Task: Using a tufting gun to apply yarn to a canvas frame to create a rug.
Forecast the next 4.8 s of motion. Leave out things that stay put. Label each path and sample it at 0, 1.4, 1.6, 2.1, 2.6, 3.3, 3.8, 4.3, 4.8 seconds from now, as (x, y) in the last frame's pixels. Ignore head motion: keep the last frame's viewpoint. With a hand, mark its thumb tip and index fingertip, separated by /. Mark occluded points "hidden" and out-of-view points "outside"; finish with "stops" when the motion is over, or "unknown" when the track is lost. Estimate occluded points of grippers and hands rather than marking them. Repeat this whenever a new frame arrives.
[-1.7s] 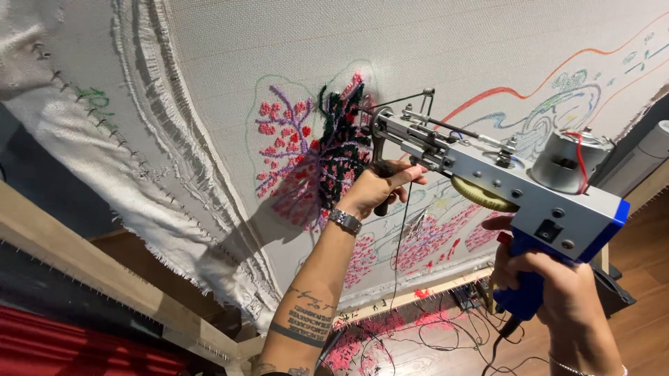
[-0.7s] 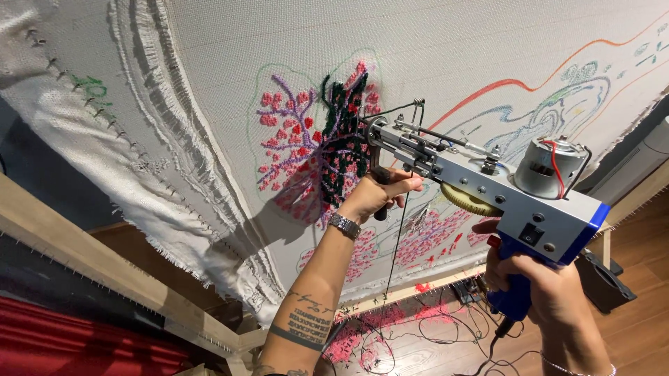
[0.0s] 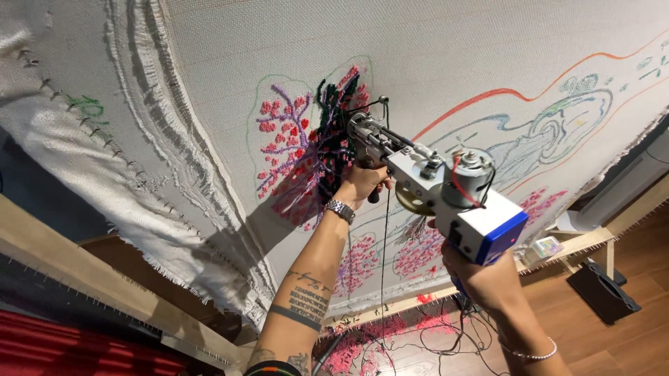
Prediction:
silver and blue tufting gun: (441, 193) (512, 205) (499, 203) (486, 198) (435, 201) (437, 203) (441, 203) (481, 207) (508, 212)
left hand: (391, 167)/(390, 171) (415, 176)/(423, 178) (415, 181)/(421, 185) (412, 181)/(416, 186) (389, 168)/(386, 171) (387, 166)/(381, 172) (388, 163)/(384, 170) (407, 176)/(398, 179) (421, 187)/(426, 187)
right hand: (445, 250)/(450, 235) (519, 270)/(508, 247) (513, 266)/(502, 246) (496, 261)/(486, 240) (434, 255)/(430, 241) (434, 256)/(425, 237) (436, 255)/(431, 242) (483, 270)/(474, 244) (513, 281)/(503, 252)

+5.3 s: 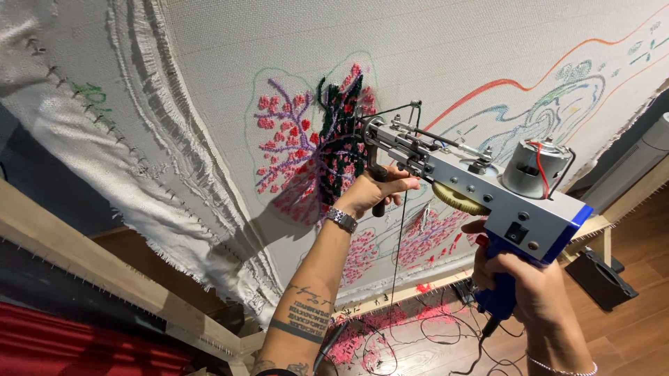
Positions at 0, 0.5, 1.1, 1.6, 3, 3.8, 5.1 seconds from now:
silver and blue tufting gun: (485, 198) (436, 192) (438, 191) (446, 192) (483, 204) (440, 194) (475, 198)
left hand: (413, 183)/(414, 185) (392, 165)/(386, 170) (385, 159)/(381, 165) (390, 161)/(388, 166) (413, 189)/(413, 187) (394, 170)/(388, 177) (406, 167)/(396, 164)
right hand: (495, 260)/(486, 240) (439, 244)/(440, 239) (438, 243)/(431, 230) (446, 249)/(439, 231) (488, 268)/(474, 241) (444, 246)/(437, 230) (477, 258)/(464, 232)

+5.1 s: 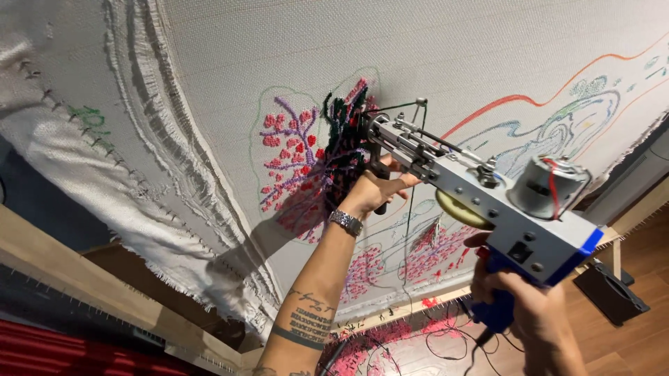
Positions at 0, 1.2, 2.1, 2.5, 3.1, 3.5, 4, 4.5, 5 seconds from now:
silver and blue tufting gun: (489, 213) (505, 218) (456, 207) (461, 207) (473, 207) (483, 208) (538, 216) (510, 217) (502, 214)
left hand: (417, 179)/(407, 175) (429, 200)/(426, 200) (401, 175)/(396, 178) (404, 174)/(397, 183) (410, 170)/(411, 168) (412, 173)/(405, 176) (439, 186)/(442, 191) (435, 199)/(429, 199) (432, 196)/(426, 194)
right hand: (492, 276)/(477, 247) (510, 285)/(493, 256) (455, 263)/(446, 242) (462, 265)/(453, 246) (471, 268)/(465, 248) (483, 269)/(476, 246) (538, 288)/(509, 254) (518, 285)/(503, 257) (509, 283)/(493, 257)

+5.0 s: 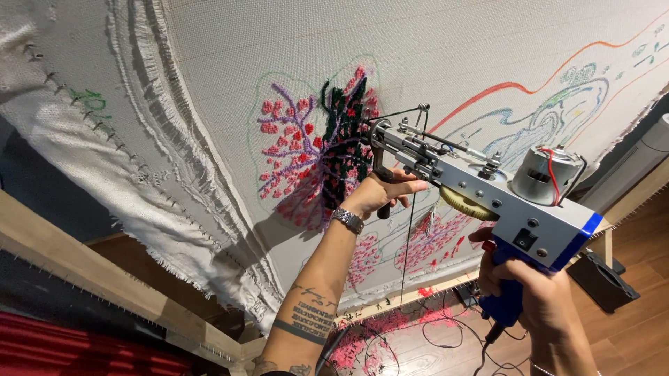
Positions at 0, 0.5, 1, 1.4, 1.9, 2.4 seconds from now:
silver and blue tufting gun: (493, 203) (450, 199) (454, 199) (464, 201) (518, 224) (533, 234)
left hand: (425, 187)/(420, 185) (397, 167)/(390, 170) (397, 168)/(394, 168) (403, 164)/(396, 171) (410, 195)/(408, 186) (371, 142)/(354, 122)
right hand: (501, 270)/(485, 246) (448, 253)/(440, 235) (452, 257)/(444, 238) (462, 253)/(456, 238) (542, 276)/(500, 255) (558, 292)/(525, 270)

